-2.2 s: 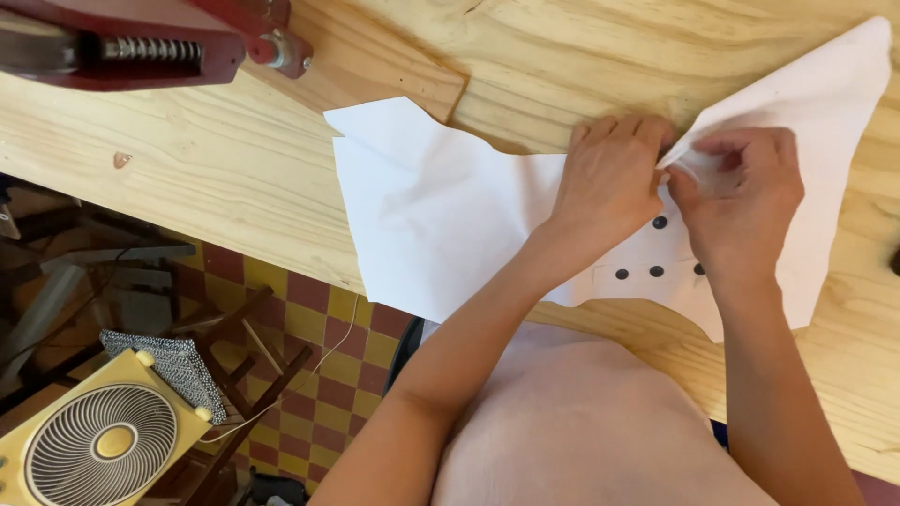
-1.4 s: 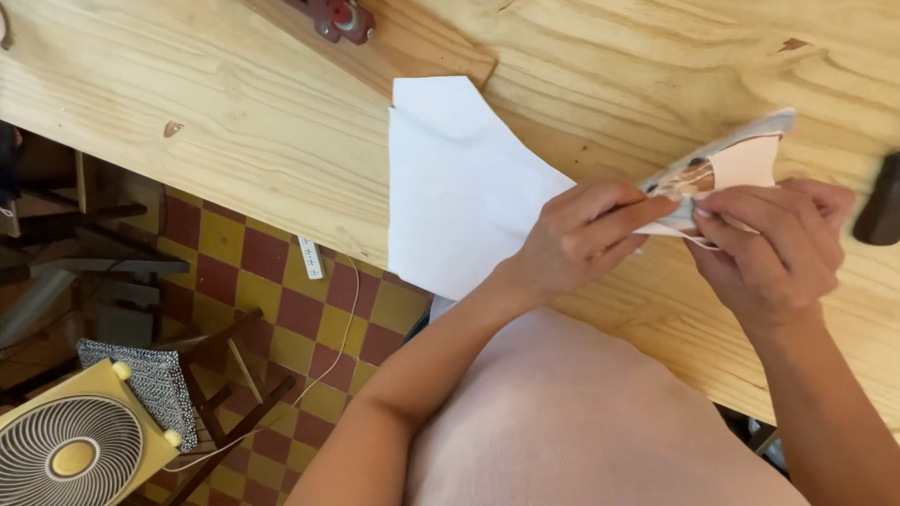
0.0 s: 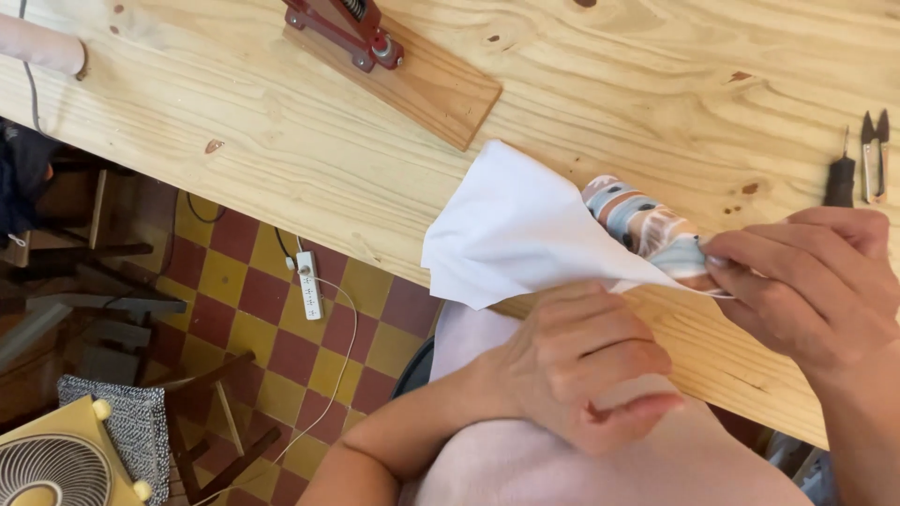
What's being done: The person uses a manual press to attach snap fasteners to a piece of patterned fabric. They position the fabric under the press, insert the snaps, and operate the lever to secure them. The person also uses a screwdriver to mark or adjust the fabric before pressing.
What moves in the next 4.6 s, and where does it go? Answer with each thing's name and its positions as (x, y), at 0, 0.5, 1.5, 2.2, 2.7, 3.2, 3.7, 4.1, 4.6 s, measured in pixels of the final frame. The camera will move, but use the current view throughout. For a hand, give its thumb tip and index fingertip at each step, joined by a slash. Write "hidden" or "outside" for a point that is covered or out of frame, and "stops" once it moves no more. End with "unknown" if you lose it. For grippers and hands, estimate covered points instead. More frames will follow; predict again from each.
white fabric piece with striped reverse and black snaps: (562, 236) (519, 198) (505, 174) (549, 144) (546, 135) (542, 125) (514, 148) (521, 194) (523, 218)
small black snap fastener: hidden hidden hidden outside outside outside (659, 82) (656, 179) (653, 222)
left hand: (674, 374)/(666, 356) (630, 189)/(634, 187) (608, 162)/(617, 170) (590, 133)/(604, 123) unknown
right hand: (710, 262)/(718, 278) (628, 233)/(641, 226) (635, 160)/(639, 141) outside outside outside (669, 120)/(673, 97) (670, 192)/(681, 172) (666, 220)/(679, 187)

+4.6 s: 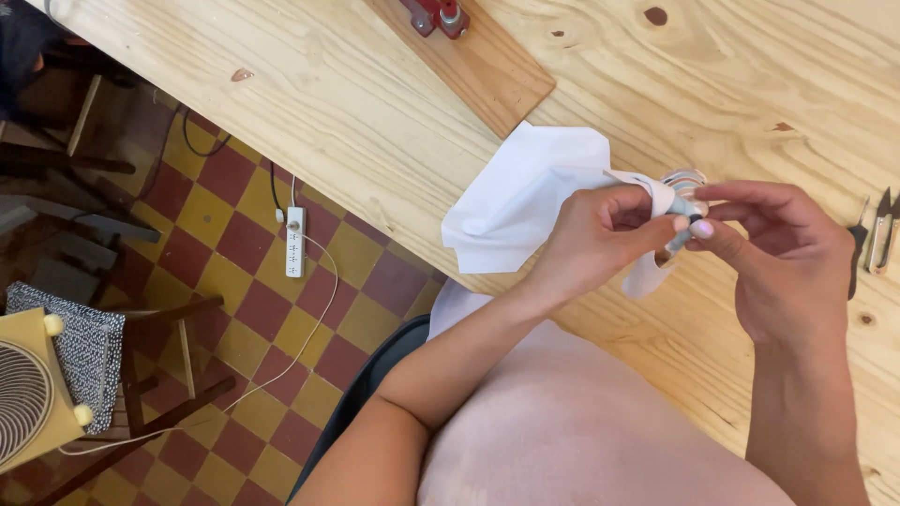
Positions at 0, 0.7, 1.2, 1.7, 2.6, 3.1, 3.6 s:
white fabric piece with striped reverse and black snaps: (555, 197) (549, 196) (550, 194) (554, 203) (566, 288) (517, 125) (496, 103)
left hand: (683, 219)/(665, 241) (675, 218)/(676, 231) (662, 229)/(643, 254) (648, 260)/(695, 235) (722, 252)/(703, 287) (508, 99)/(482, 104) (482, 62)/(479, 33)
right hand: (694, 225)/(714, 196) (692, 221)/(704, 199) (647, 243)/(714, 193) (742, 219)/(725, 215) (767, 238)/(769, 240) (568, 51)/(549, 48) outside

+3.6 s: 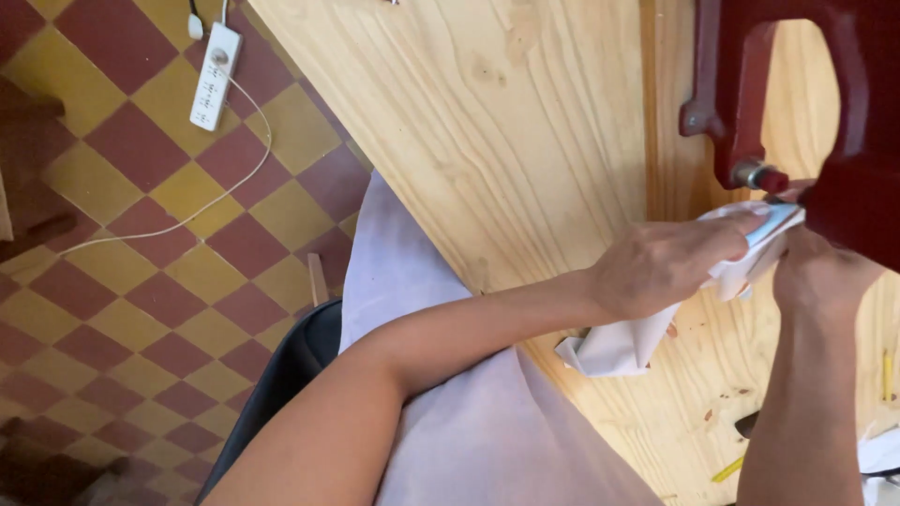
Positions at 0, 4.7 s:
white fabric piece with striped reverse and black snaps: (675, 288) (692, 255)
red snap press with metal lever: (823, 112) outside
left hand: (693, 241)/(734, 248) (757, 77)/(811, 77)

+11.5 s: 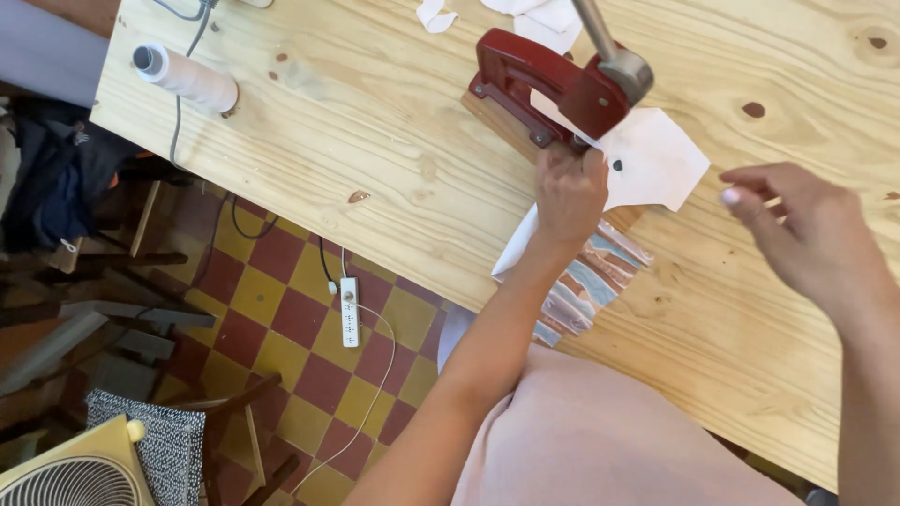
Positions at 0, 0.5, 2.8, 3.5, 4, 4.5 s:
white fabric piece with striped reverse and black snaps: (619, 211) (741, 328) outside (828, 286) (819, 292) (814, 296)
left hand: (600, 154)/(600, 168) (836, 355)/(814, 366) (652, 312)/(632, 289) (768, 307)/(813, 261) (773, 292)/(802, 257) (816, 254)/(823, 237)
right hand: (727, 197)/(724, 177) (838, 345)/(815, 325) outside (831, 263)/(844, 247) (880, 256)/(876, 251) unknown

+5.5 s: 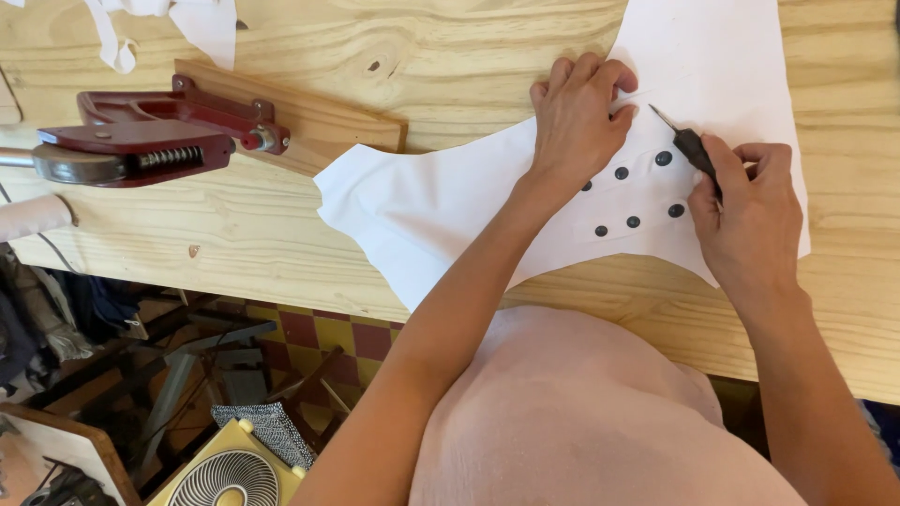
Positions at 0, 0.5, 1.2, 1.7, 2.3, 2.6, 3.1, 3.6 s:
white fabric piece with striped reverse and black snaps: (598, 190) (603, 192) (602, 193) (606, 190) (571, 182) (558, 184) (562, 183) (596, 176)
black-handled awl (screwdriver): (693, 149) (692, 149) (673, 154) (661, 157) (641, 146) (636, 140) (642, 140) (780, 174)
left hand: (624, 109)/(626, 94) (611, 121)/(655, 110) (614, 113)/(649, 97) (620, 109)/(648, 101) (630, 96)/(636, 109) (622, 101)/(634, 109) (622, 106)/(635, 109) (584, 126)/(628, 70)
right hand: (708, 183)/(710, 138) (697, 160)/(707, 135) (685, 172)/(667, 125) (667, 176)/(663, 125) (635, 155)/(664, 91) (639, 159)/(652, 91) (643, 153)/(655, 91) (769, 180)/(795, 161)

